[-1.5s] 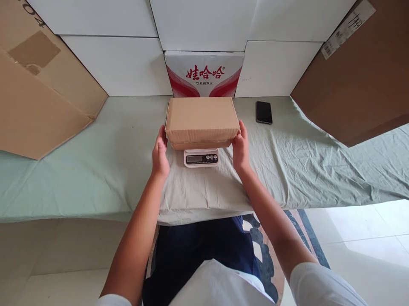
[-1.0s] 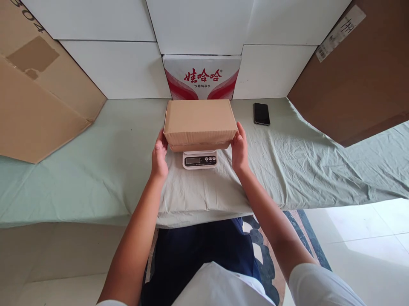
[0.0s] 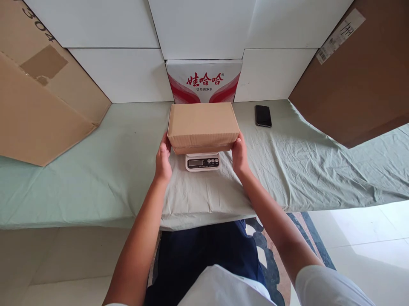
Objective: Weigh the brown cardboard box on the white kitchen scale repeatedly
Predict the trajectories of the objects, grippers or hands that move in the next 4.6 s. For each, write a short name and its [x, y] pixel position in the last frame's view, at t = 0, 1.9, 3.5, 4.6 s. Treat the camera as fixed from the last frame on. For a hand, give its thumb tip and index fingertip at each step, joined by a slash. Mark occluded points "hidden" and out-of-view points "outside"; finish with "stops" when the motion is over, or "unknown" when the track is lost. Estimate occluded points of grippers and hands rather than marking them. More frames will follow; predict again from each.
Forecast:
small brown cardboard box: [203, 128] [199, 96] [201, 109] [201, 107]
left hand: [160, 146]/[168, 131] [164, 105]/[173, 99] [145, 112]/[152, 107] [168, 109]/[180, 107]
right hand: [238, 138]/[231, 126] [224, 104]/[224, 94] [250, 109]/[244, 106] [225, 106]/[221, 101]

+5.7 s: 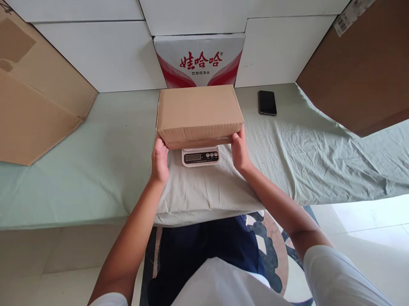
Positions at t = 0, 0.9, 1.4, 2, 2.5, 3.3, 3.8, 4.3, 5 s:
left hand: [155, 148]/[168, 127] [157, 147]/[169, 126] [157, 148]/[169, 126] [144, 148]/[155, 123] [141, 148]/[158, 124] [141, 148]/[158, 124] [144, 148]/[160, 124] [144, 148]/[160, 125] [152, 147]/[167, 127]
right hand: [234, 132]/[231, 111] [232, 135]/[231, 114] [232, 134]/[233, 113] [248, 128]/[249, 107] [243, 130]/[239, 111] [245, 128]/[241, 110] [243, 128]/[236, 111] [243, 128]/[235, 111] [242, 128]/[231, 114]

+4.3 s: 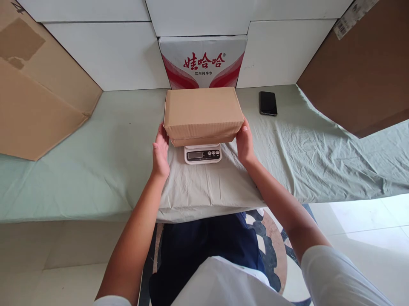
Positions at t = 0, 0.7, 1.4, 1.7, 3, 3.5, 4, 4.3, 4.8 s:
small brown cardboard box: [203, 116] [203, 116] [200, 81] [194, 92] [198, 96] [199, 96] [199, 96] [196, 90] [200, 111]
left hand: [149, 145]/[164, 122] [157, 143]/[171, 125] [146, 102]/[167, 90] [155, 99]/[168, 93] [155, 98]/[167, 96] [163, 98]/[175, 97] [160, 99]/[172, 97] [160, 97]/[172, 95] [161, 143]/[171, 128]
right hand: [245, 126]/[237, 111] [244, 127]/[233, 113] [235, 99]/[234, 78] [222, 92]/[218, 81] [228, 95]/[225, 89] [226, 93]/[219, 90] [228, 93]/[220, 90] [223, 89]/[218, 80] [233, 130]/[235, 107]

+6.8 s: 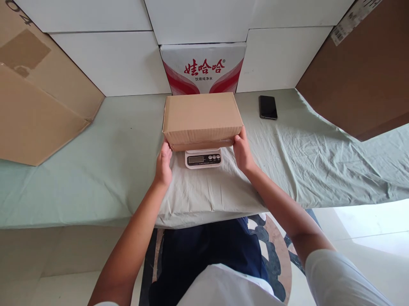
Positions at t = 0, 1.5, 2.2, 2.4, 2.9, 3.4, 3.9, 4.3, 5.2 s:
small brown cardboard box: [203, 122] [202, 121] [202, 121] [202, 121] [202, 120] [200, 87] [199, 102] stops
left hand: [161, 150]/[172, 133] [144, 147]/[166, 128] [150, 146]/[169, 130] [152, 147]/[170, 130] [154, 144]/[174, 129] [156, 98]/[174, 94] [163, 104]/[176, 101] [136, 105]/[154, 100] [169, 105]/[181, 106]
right hand: [235, 135]/[235, 114] [244, 131]/[242, 116] [242, 132]/[238, 116] [242, 132]/[238, 116] [233, 133]/[233, 115] [226, 95]/[230, 78] [224, 100]/[224, 91] [252, 83]/[255, 77] [222, 105]/[223, 94]

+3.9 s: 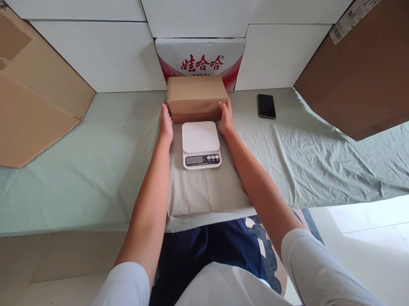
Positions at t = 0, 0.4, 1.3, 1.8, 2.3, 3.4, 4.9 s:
small brown cardboard box: [197, 99] [197, 98] [197, 98] [198, 99] [196, 81] [202, 119] [202, 121]
left hand: [159, 101]/[172, 99] [129, 102]/[149, 97] [165, 103]/[177, 104] [172, 105]/[177, 105] [169, 113]/[170, 102] [180, 152]/[172, 131] [169, 151]/[157, 126]
right hand: [222, 98]/[222, 88] [251, 80]/[254, 74] [220, 103]/[222, 92] [219, 105]/[220, 96] [222, 113]/[231, 86] [226, 143]/[235, 119] [232, 142]/[244, 116]

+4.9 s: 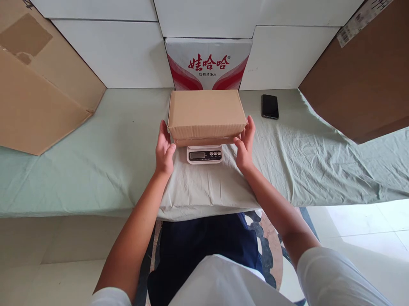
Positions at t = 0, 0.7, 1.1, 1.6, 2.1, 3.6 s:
right hand: [235, 139]/[248, 115] [243, 134]/[250, 117] stops

